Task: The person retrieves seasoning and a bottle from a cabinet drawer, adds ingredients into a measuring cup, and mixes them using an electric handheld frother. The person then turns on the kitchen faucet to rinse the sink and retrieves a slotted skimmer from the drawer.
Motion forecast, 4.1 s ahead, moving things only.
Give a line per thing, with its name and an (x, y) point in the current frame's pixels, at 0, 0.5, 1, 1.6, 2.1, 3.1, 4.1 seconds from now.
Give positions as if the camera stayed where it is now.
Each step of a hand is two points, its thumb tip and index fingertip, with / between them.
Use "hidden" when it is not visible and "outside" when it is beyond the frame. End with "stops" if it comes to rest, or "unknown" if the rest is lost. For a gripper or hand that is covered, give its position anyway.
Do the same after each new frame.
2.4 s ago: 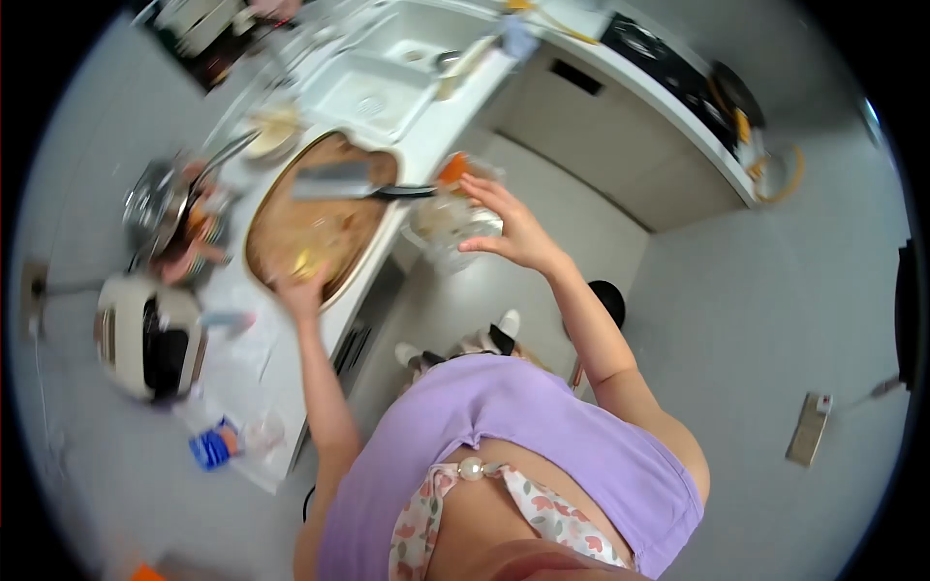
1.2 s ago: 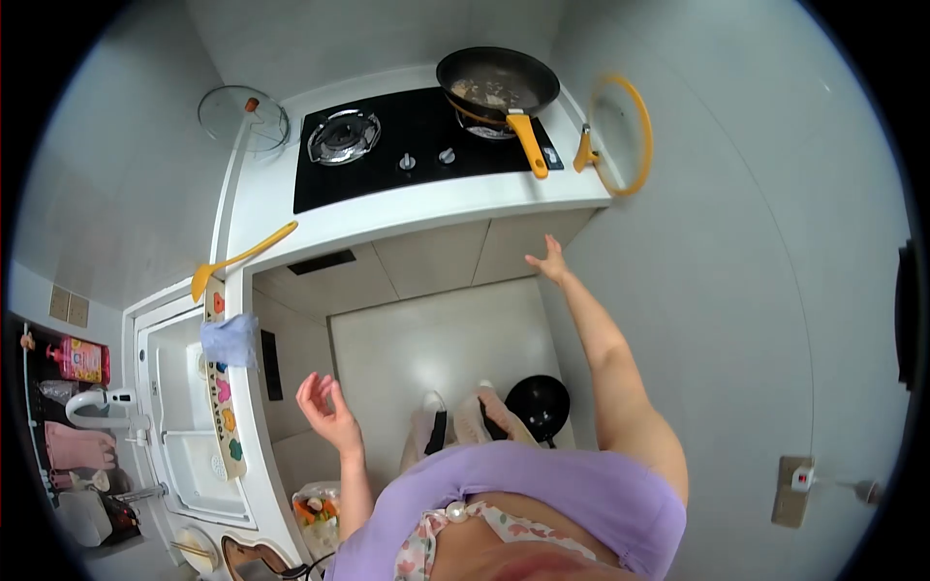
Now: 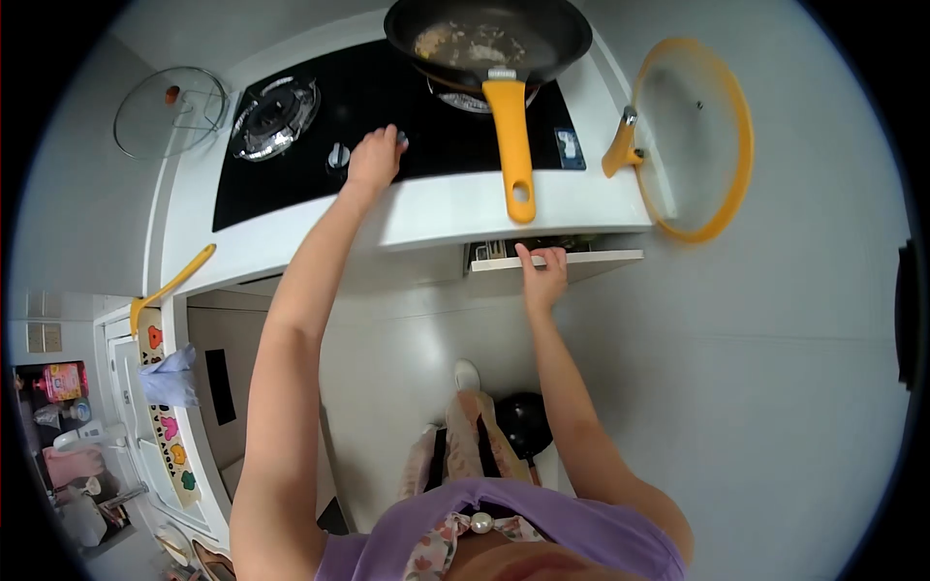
pull-out drawer with wire rack: (545, 256) (512, 300) (507, 311) (532, 303) (539, 284) (532, 279) (521, 265)
seasoning jar with cream rim: hidden (566, 254) (566, 254) (566, 254) (566, 254) (565, 260) (253, 563)
cream jar lid with attached spoon: hidden (570, 250) (570, 250) (570, 250) (570, 250) (569, 255) (247, 572)
left hand: (404, 143)/(390, 139) (403, 137)/(393, 137) (403, 135)/(394, 136) (383, 181)/(369, 167) (487, 359)/(487, 344) (494, 369)/(494, 354) (302, 540)/(233, 516)
right hand: (520, 247)/(534, 256) (527, 307)/(536, 314) (527, 324)/(535, 332) (524, 332)/(535, 334) (532, 336)/(539, 334) (566, 264)/(568, 250) (247, 557)/(253, 534)

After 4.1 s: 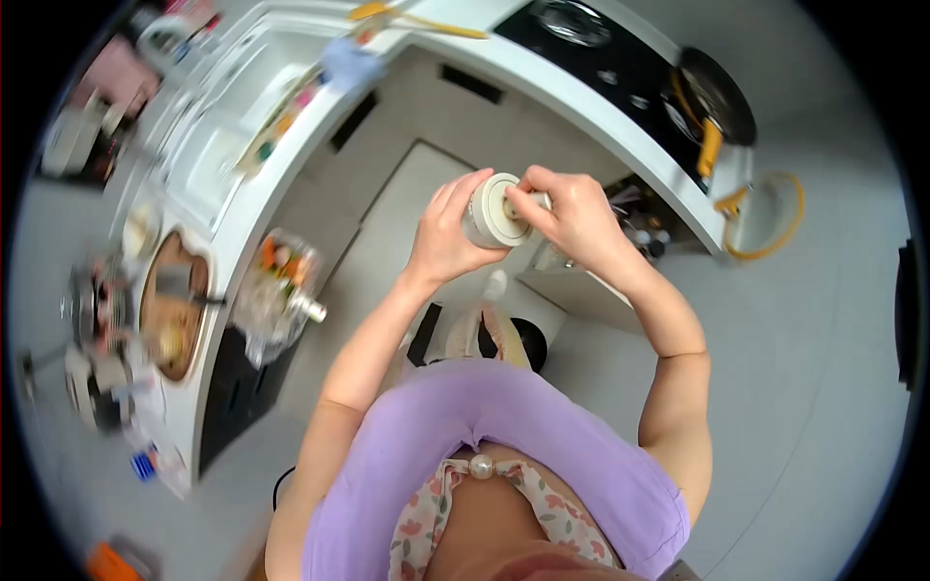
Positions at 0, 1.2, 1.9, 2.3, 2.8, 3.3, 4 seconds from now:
seasoning jar with cream rim: (494, 212) (137, 336) (115, 376) (112, 395) (123, 430) (119, 424) (116, 413)
cream jar lid with attached spoon: (510, 208) (118, 304) (95, 364) (83, 346) (92, 342) (90, 342) (79, 369)
left hand: (505, 241)/(489, 172) (169, 333)/(126, 320) (138, 374)/(102, 362) (132, 390)/(104, 384) (140, 420)/(118, 424) (136, 414)/(113, 416) (132, 404)/(111, 402)
right hand: (509, 201)/(528, 194) (112, 287)/(123, 277) (89, 351)/(99, 339) (71, 331)/(86, 330) (85, 334)/(91, 322) (86, 336)/(91, 326) (77, 360)/(78, 354)

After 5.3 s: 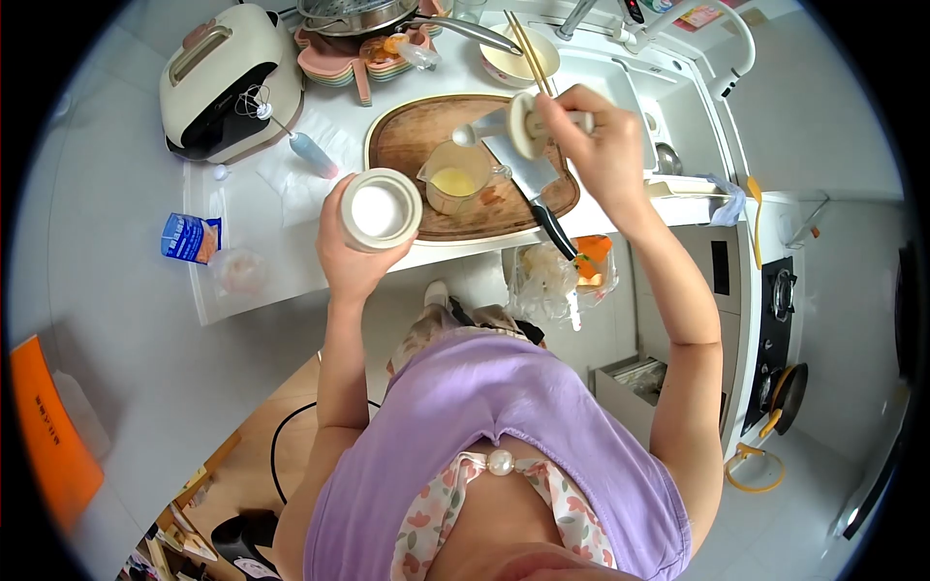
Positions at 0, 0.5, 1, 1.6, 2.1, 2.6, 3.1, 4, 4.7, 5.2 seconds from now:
seasoning jar with cream rim: (379, 211) (366, 227) (531, 257) (697, 403) (705, 454) (668, 442) (667, 440) hidden hidden hidden
cream jar lid with attached spoon: (529, 125) (502, 149) (564, 260) (705, 407) (705, 457) (669, 444) hidden hidden hidden hidden
frosted plastic bottle: hidden hidden hidden (678, 421) (678, 421) (678, 421) (674, 422) (701, 456) (613, 366) (547, 340)
translucent bottle cap: hidden hidden hidden (680, 422) (680, 422) (680, 422) (675, 426) (697, 472) (638, 373) (574, 332)
left hand: (410, 227)/(357, 178) (401, 242)/(339, 197) (549, 291)/(537, 215) (681, 416)/(707, 385) (686, 429)/(696, 419) (678, 397)/(685, 389) (682, 397)/(690, 390) (706, 413)/(720, 400) (643, 420)/(660, 385) (573, 418)/(574, 363)
right hand: (540, 103)/(551, 117) (503, 152)/(521, 160) (569, 249)/(586, 247) (688, 423)/(711, 401) (696, 460)/(709, 459) (663, 444)/(672, 444) (694, 423)/(693, 430) (722, 471)/(723, 476) (675, 422)/(689, 422) (615, 430)/(617, 412)

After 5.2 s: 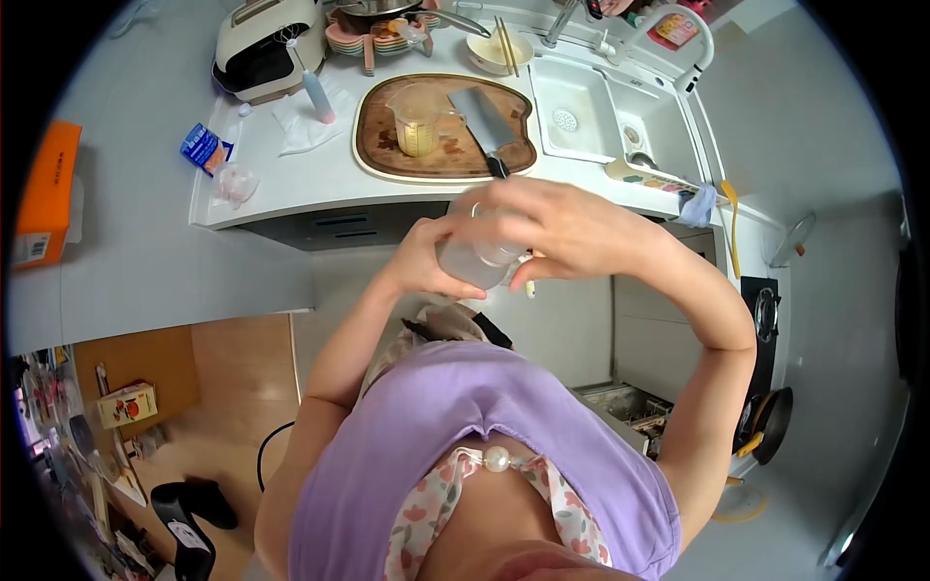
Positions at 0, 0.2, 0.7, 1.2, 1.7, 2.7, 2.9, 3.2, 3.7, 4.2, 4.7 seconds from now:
frosted plastic bottle: (477, 253) (466, 233) (404, 166) (353, 141) (337, 140) (332, 139) (331, 138) (329, 139) (325, 140) (347, 136) (334, 179)
translucent bottle cap: (497, 231) (503, 201) (482, 171) (433, 151) (418, 154) (416, 154) (414, 154) (412, 156) (408, 156) (414, 149) (452, 93)
left hand: (480, 296)/(484, 236) (478, 267)/(470, 206) (416, 172)/(405, 122) (361, 136)/(363, 91) (344, 138)/(352, 92) (339, 133)/(352, 92) (338, 132)/(350, 92) (333, 132)/(348, 94) (328, 135)/(344, 96) (347, 138)/(338, 95) (340, 174)/(314, 139)
right hand: (508, 267)/(504, 235) (530, 219)/(516, 193) (472, 175)/(492, 134) (413, 145)/(436, 113) (396, 150)/(421, 120) (393, 151)/(416, 120) (392, 153)/(413, 121) (390, 154)/(412, 122) (386, 156)/(407, 124) (391, 145)/(415, 112) (431, 93)/(435, 68)

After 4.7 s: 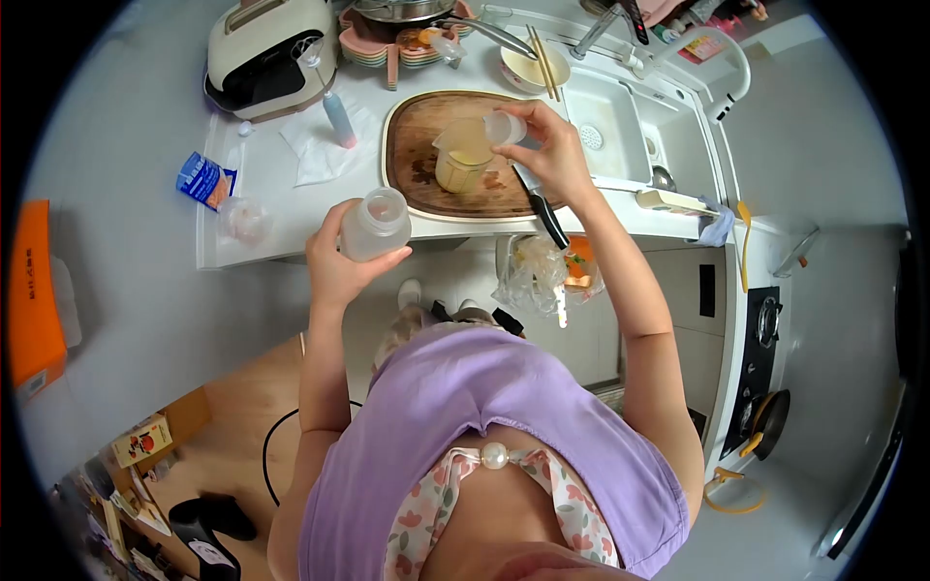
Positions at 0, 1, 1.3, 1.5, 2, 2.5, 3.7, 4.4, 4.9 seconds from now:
frosted plastic bottle: (373, 227) (354, 236) (361, 234) (376, 231) (446, 203) (613, 324) (714, 430) (738, 452) (725, 465)
translucent bottle cap: (504, 129) (486, 117) (475, 129) (492, 122) (539, 115) (659, 336) (744, 452) (747, 462) (733, 474)
left hand: (406, 249)/(367, 203) (379, 250)/(341, 216) (384, 250)/(348, 214) (399, 252)/(362, 208) (464, 239)/(444, 183) (602, 361)/(627, 320) (708, 433)/(715, 441) (726, 457)/(735, 449) (715, 474)/(727, 463)
right hand: (501, 146)/(506, 115) (500, 121)/(472, 107) (489, 130)/(459, 120) (494, 132)/(481, 111) (530, 131)/(527, 95) (653, 366)/(665, 338) (735, 466)/(742, 457) (750, 453)/(746, 466) (738, 467)/(731, 476)

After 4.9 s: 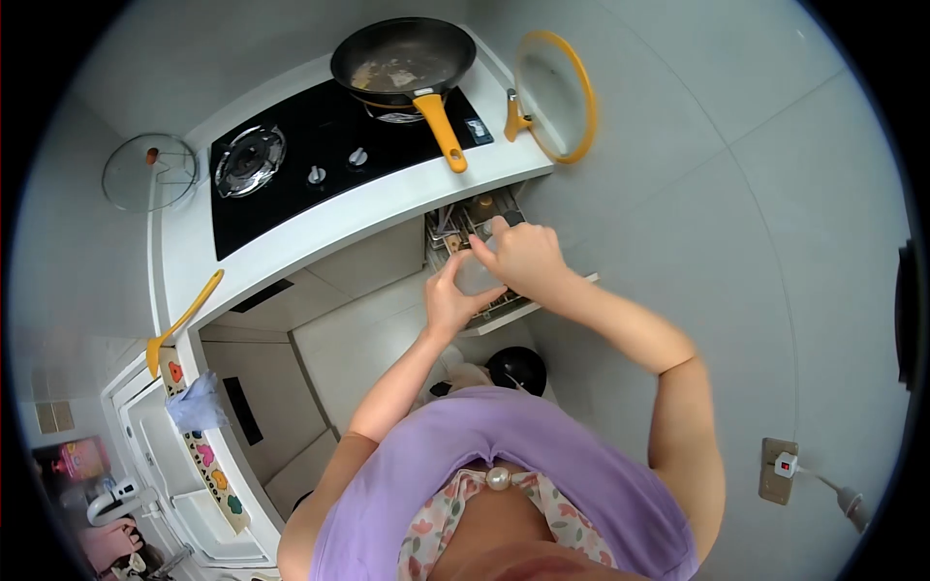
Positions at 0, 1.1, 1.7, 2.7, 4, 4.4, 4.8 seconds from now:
frosted plastic bottle: (478, 270) (516, 199) (524, 197) (500, 209) hidden hidden hidden
translucent bottle cap: (496, 244) (528, 193) (538, 193) (502, 205) hidden hidden hidden
left hand: (502, 285)/(475, 251) (388, 373)/(370, 356) (397, 374)/(383, 358) (392, 463)/(371, 457) outside outside outside
right hand: (474, 242)/(502, 238) (517, 185)/(532, 185) (531, 182)/(536, 194) (507, 211)/(517, 218) outside outside outside

